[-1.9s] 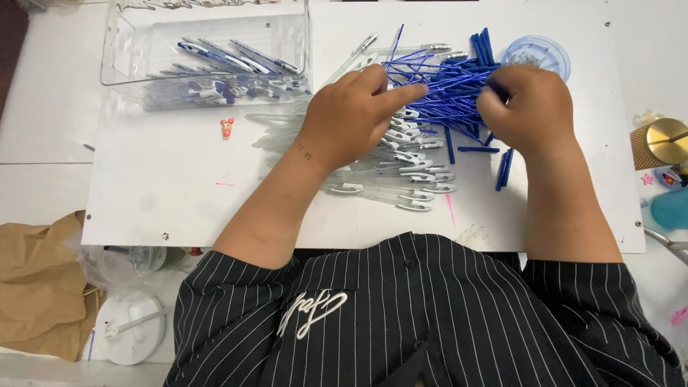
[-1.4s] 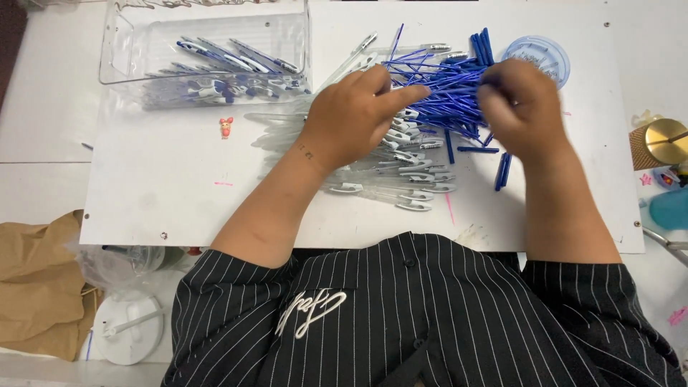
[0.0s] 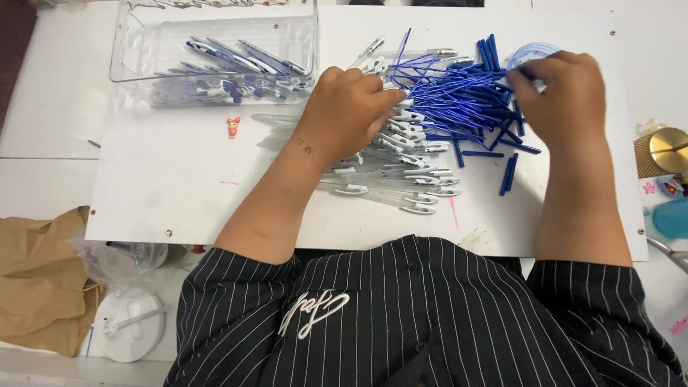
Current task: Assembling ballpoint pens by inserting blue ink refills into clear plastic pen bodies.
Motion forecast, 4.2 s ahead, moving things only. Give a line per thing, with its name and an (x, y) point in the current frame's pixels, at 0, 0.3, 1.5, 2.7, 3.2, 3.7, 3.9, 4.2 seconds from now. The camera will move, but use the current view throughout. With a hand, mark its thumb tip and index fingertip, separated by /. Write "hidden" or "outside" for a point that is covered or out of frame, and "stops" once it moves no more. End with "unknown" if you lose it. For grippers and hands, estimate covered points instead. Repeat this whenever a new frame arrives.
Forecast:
clear pen with white clip: hidden hidden hidden (425, 93) (428, 92) (422, 100) (397, 70) (385, 58)
dark blue pen plunger: hidden hidden hidden (481, 92) (480, 90) (462, 100) (487, 70) (517, 52)
left hand: (389, 112)/(400, 99) (380, 85)/(367, 63) (328, 52)/(313, 39) (398, 95)/(401, 92) (399, 97)/(403, 93) (399, 97)/(409, 92) (367, 80)/(377, 76) (356, 76)/(365, 71)
right hand: (511, 74)/(515, 72) (525, 73)/(534, 67) (512, 61)/(511, 64) (463, 98)/(463, 76) (480, 90)/(478, 85) (478, 91)/(471, 105) (520, 66)/(509, 77) (550, 56)/(538, 62)

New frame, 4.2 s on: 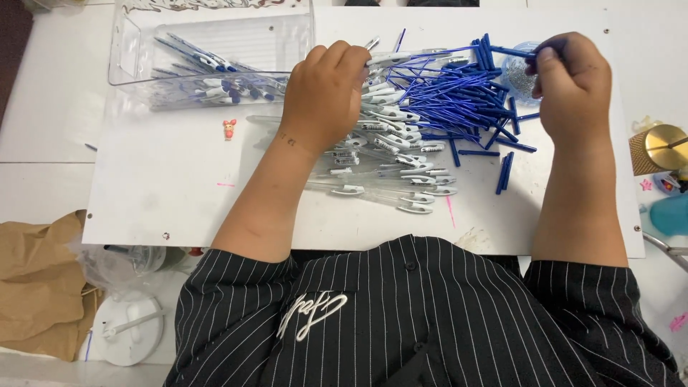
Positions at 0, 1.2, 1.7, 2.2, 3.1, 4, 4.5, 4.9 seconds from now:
clear pen with white clip: (381, 59) (376, 58) (413, 98) (384, 91) hidden hidden hidden hidden
clear pen with white clip: hidden hidden hidden hidden hidden (376, 82) (417, 109) hidden
blue ink refill: (441, 53) (449, 68) hidden hidden hidden hidden hidden hidden
left hand: (352, 77)/(361, 72) (357, 72)/(362, 66) (393, 99)/(401, 88) (369, 96)/(369, 95) (277, 28)/(258, 96) (386, 96)/(362, 71) (412, 116)/(425, 92) (406, 113)/(436, 99)
right hand: (546, 55)/(533, 61) (501, 75)/(496, 69) (448, 105)/(447, 89) (536, 60)/(536, 55) (617, 66)/(613, 86) (522, 54)/(526, 36) (446, 106)/(438, 101) (447, 109)/(442, 109)

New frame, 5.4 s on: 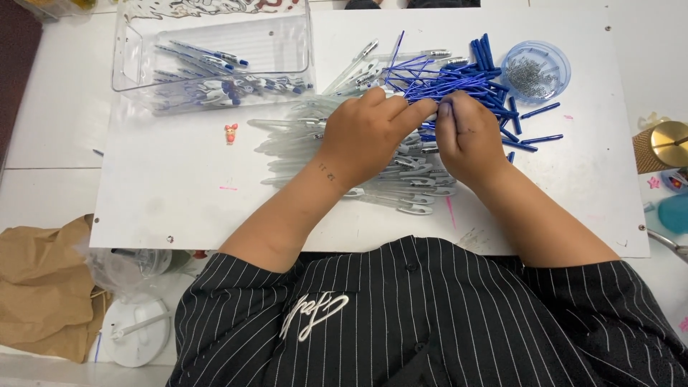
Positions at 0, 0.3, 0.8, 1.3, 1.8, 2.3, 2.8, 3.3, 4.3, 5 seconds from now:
clear pen with white clip: hidden hidden hidden hidden hidden hidden hidden (411, 105) (399, 97) (399, 108)
left hand: (402, 113)/(434, 102) (404, 110)/(440, 99) (405, 105)/(441, 97) (396, 101)/(428, 86) (404, 111)/(435, 99) (380, 103)/(424, 90) (377, 102)/(422, 89) (392, 110)/(432, 100) (374, 102)/(428, 96) (395, 93)/(413, 111)
right hand: (448, 106)/(438, 118) (456, 99)/(448, 119) (456, 94)/(450, 123) (446, 99)/(435, 97) (449, 108)/(438, 114) (507, 84)/(500, 98) (484, 100)/(483, 91) (450, 99)/(442, 92) (445, 109)/(454, 83) (420, 122)/(426, 113)

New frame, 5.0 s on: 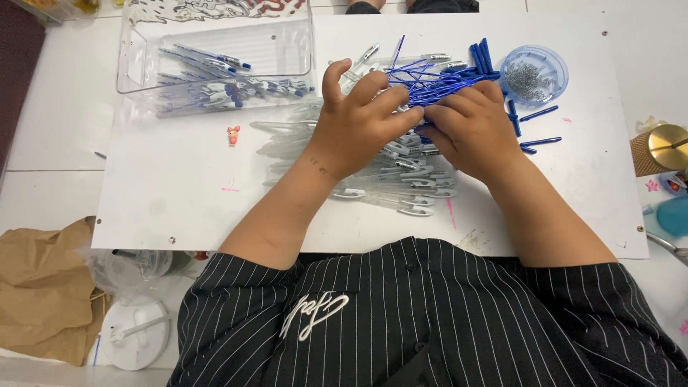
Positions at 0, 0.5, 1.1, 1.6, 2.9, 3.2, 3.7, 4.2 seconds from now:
clear pen with white clip: (400, 111) (390, 102) (374, 103) hidden hidden hidden hidden hidden
clear pen with white clip: hidden hidden hidden hidden (398, 108) (411, 124) (415, 112) (414, 118)
left hand: (396, 96)/(413, 113) (378, 105)/(382, 99) (306, 40)/(287, 36) (285, 39)/(260, 98) (389, 102)/(391, 94) (401, 116)/(419, 95) (383, 108)/(402, 102) (383, 115)/(402, 109)
right hand: (421, 124)/(426, 116) (507, 74)/(508, 70) (531, 71)/(538, 81) (540, 70)/(552, 100) (438, 113)/(440, 91) (424, 130)/(425, 114) (448, 109)/(445, 110) (449, 110)/(440, 117)

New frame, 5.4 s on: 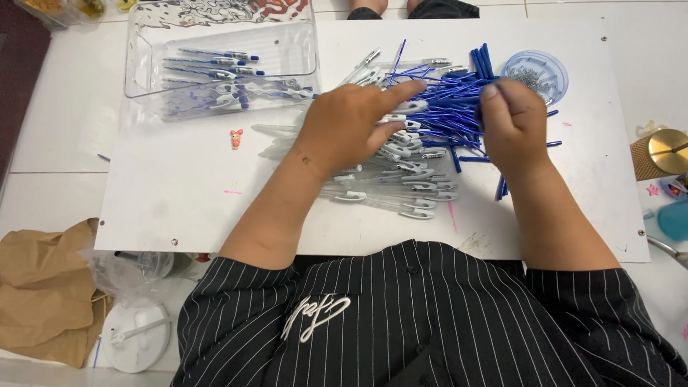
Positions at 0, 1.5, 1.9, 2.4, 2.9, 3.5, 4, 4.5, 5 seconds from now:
clear pen with white clip: (402, 108) (393, 95) (378, 81) (355, 72) (385, 92) (402, 108) (381, 90) (391, 94) (364, 82)
blue ink refill: hidden (429, 105) (443, 92) (458, 85) hidden hidden hidden hidden hidden
left hand: (400, 122)/(419, 88) (376, 89)/(428, 96) (359, 87)/(419, 86) (331, 80)/(394, 70) (366, 92)/(424, 87) (385, 97)/(421, 108) (408, 97)/(418, 111) (387, 96)/(415, 99) (349, 105)/(357, 102)
right hand: (490, 90)/(481, 117) (437, 119)/(437, 116) (475, 96)/(470, 90) (495, 95)/(489, 88) (445, 123)/(459, 75) (428, 123)/(436, 116) (425, 122)/(430, 117) (435, 115)/(440, 113) (524, 79)/(521, 78)

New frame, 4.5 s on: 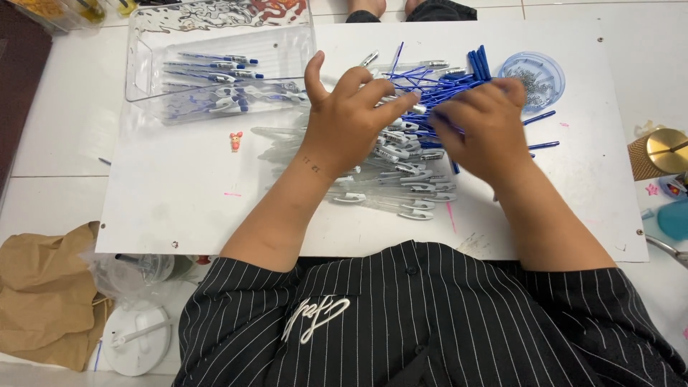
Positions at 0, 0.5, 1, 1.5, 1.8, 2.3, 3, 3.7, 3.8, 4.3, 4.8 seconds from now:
clear pen with white clip: (389, 96) (362, 84) hidden hidden hidden hidden hidden hidden hidden hidden hidden
clear pen with white clip: hidden hidden hidden hidden hidden (281, 55) (417, 120) (376, 89) (377, 90) (404, 108) (396, 101)
dark blue pen plunger: hidden hidden hidden hidden hidden (293, 51) (437, 124) (480, 72) (481, 79) hidden hidden
left hand: (385, 98)/(413, 101) (348, 106)/(355, 104) (325, 59)/(305, 52) (314, 50)/(276, 101) (314, 51)/(278, 105) (315, 57)/(278, 61) (412, 121)/(425, 106) (367, 98)/(411, 84) (360, 104)/(410, 86) (393, 113)/(433, 106) (389, 107)/(429, 97)
right hand: (433, 116)/(438, 114) (521, 80)/(519, 79) (520, 79)/(523, 82) (504, 74)/(520, 87) (503, 74)/(520, 84) (512, 66)/(579, 13) (439, 119)/(439, 121) (510, 70)/(502, 75) (493, 82)/(491, 83) (432, 120)/(430, 109) (464, 96)/(453, 96)

